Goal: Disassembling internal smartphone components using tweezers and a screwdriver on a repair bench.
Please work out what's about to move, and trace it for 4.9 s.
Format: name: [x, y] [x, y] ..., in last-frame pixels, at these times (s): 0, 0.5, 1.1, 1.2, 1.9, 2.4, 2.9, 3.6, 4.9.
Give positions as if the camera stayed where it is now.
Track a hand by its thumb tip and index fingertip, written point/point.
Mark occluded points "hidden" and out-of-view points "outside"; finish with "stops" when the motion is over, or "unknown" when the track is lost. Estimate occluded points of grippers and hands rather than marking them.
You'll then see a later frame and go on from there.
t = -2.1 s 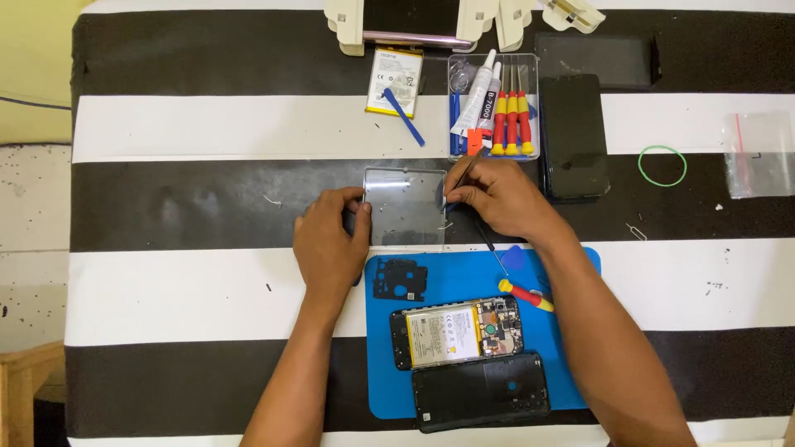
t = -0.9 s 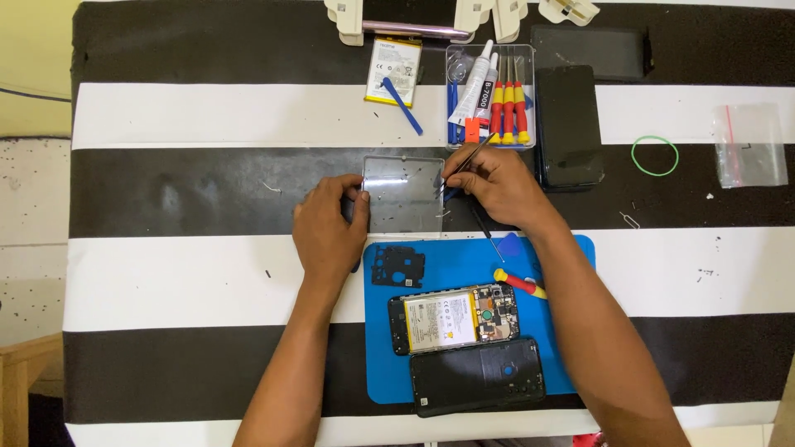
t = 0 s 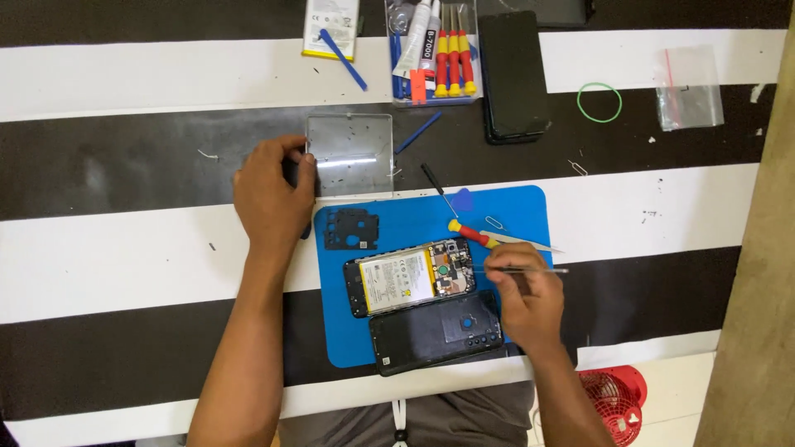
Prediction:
dark metal tweezers: [522, 269] [518, 276] [514, 272] [513, 271] [517, 266] [519, 268] [515, 271] [519, 274] [492, 235]
left hand: [308, 158]/[301, 144] [306, 158]/[302, 143] [306, 159]/[301, 144] [306, 159]/[302, 143] [306, 159]/[302, 143] [308, 160]/[303, 143] [307, 160]/[302, 142] [305, 159]/[302, 143] [427, 250]/[433, 245]
right hand: [492, 264]/[487, 262] [490, 268]/[488, 268] [487, 268]/[487, 268] [488, 267]/[486, 267] [489, 265]/[488, 265] [491, 264]/[489, 265] [488, 268]/[486, 267] [488, 269]/[488, 268] [476, 236]/[472, 232]

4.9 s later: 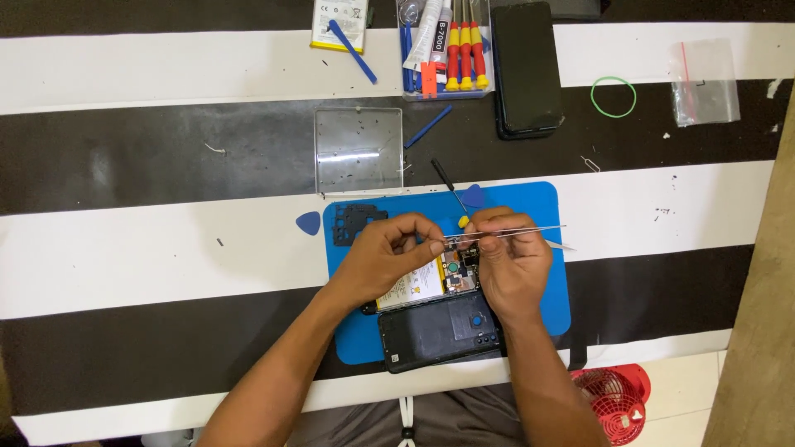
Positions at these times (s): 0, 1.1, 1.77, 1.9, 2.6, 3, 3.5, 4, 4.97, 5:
dark metal tweezers: [503, 232] [508, 229] [534, 264] [532, 263] [534, 263] [536, 266] [579, 241] [569, 226] [548, 196] [548, 196]
red and yellow screwdriver: [468, 223] [468, 223] [468, 223] [468, 223] [468, 223] [468, 223] [468, 223] [468, 223] [561, 222] [569, 229]
left hand: [436, 247]/[442, 242] [440, 257]/[445, 252] [454, 263]/[459, 261] [453, 266]/[459, 263] [453, 277]/[459, 276] [454, 288]/[477, 278] [451, 283]/[472, 271] [446, 264]/[457, 257] stops
right hand: [487, 233]/[483, 230] [484, 232]/[481, 233] [508, 265]/[509, 262] [509, 264]/[508, 261] [511, 263]/[508, 261] [512, 266]/[509, 266] [553, 236]/[550, 239] [503, 187]/[513, 168] [528, 238]/[547, 199] [536, 242]/[564, 204]

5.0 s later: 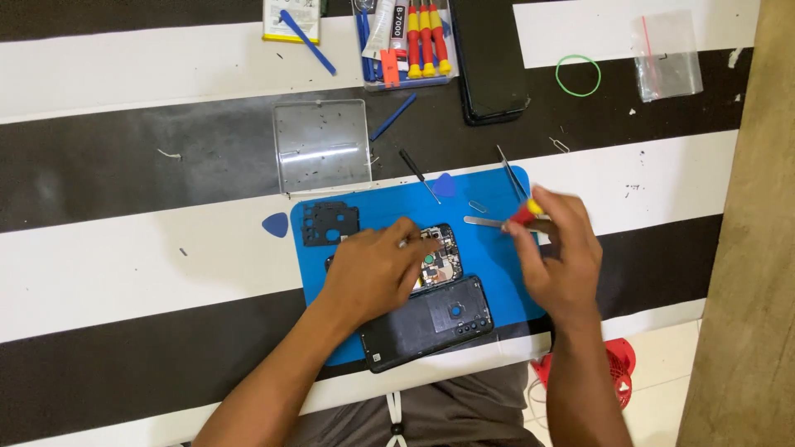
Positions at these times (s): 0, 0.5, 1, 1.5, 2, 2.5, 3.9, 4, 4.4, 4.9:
red and yellow screwdriver: [524, 215] [520, 246] [513, 249] [495, 269] [491, 275] [491, 276] [499, 275] [493, 275] [495, 271] [500, 277]
left hand: [422, 255]/[432, 250] [426, 270]/[445, 260] stops
right hand: [510, 227]/[534, 186] [494, 258]/[563, 225] [492, 255]/[552, 225] [473, 271]/[521, 253] [473, 282]/[515, 264] [474, 279]/[511, 260] [479, 278]/[514, 259] [482, 273]/[499, 255] [491, 263]/[499, 247] [473, 276]/[501, 253]

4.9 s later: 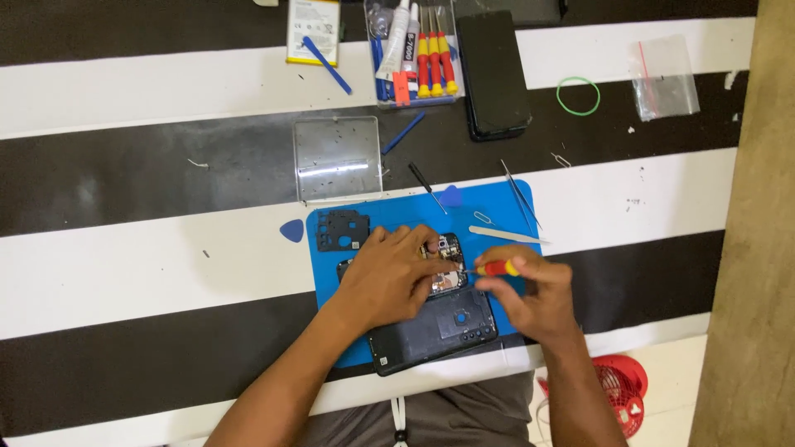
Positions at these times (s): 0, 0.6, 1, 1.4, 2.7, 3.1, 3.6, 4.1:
silver metal tweezers: [509, 236] [509, 236] [509, 236] [509, 236] hidden [501, 231] [409, 142] [352, 155]
red and yellow screwdriver: [497, 268] [498, 267] [491, 268] [481, 267] [324, 184] [269, 165] [212, 149] [217, 150]
left hand: [432, 278]/[450, 270] [433, 276]/[453, 269] [432, 277]/[450, 268] [433, 278]/[448, 270] [347, 200]/[350, 174] [293, 170]/[297, 155] [234, 150]/[238, 138] [243, 147]/[241, 139]
right hand: [478, 282]/[504, 259] [487, 277]/[508, 266] [480, 278]/[501, 256] [468, 280]/[486, 259] [482, 211]/[481, 201] [501, 239]/[490, 215] [394, 150]/[389, 143] [351, 161]/[341, 151]

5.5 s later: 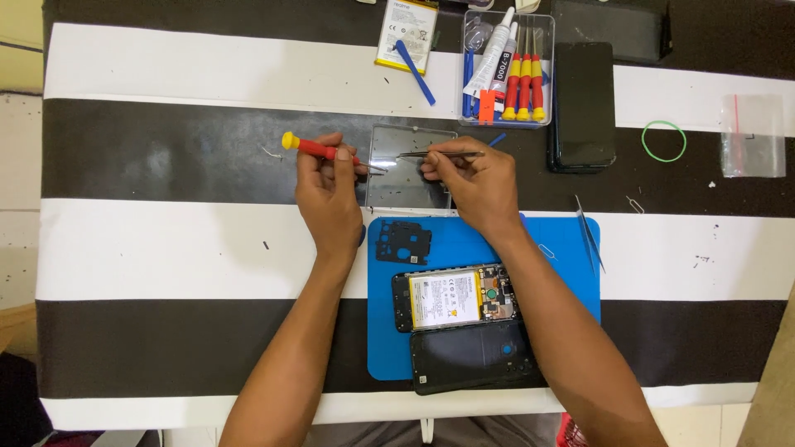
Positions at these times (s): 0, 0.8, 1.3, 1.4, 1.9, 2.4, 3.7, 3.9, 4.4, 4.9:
red and yellow screwdriver: [316, 148] [317, 149] [318, 148] [318, 149] [318, 148] [317, 149] [317, 149] [317, 149] [333, 149] [337, 151]
left hand: [342, 150]/[338, 140] [342, 151]/[339, 140] [342, 151]/[339, 140] [343, 152]/[340, 140] [342, 151]/[340, 140] [343, 152]/[340, 140] [343, 152]/[339, 139] [342, 151]/[340, 140] [359, 153]/[353, 139] [363, 155]/[357, 139]

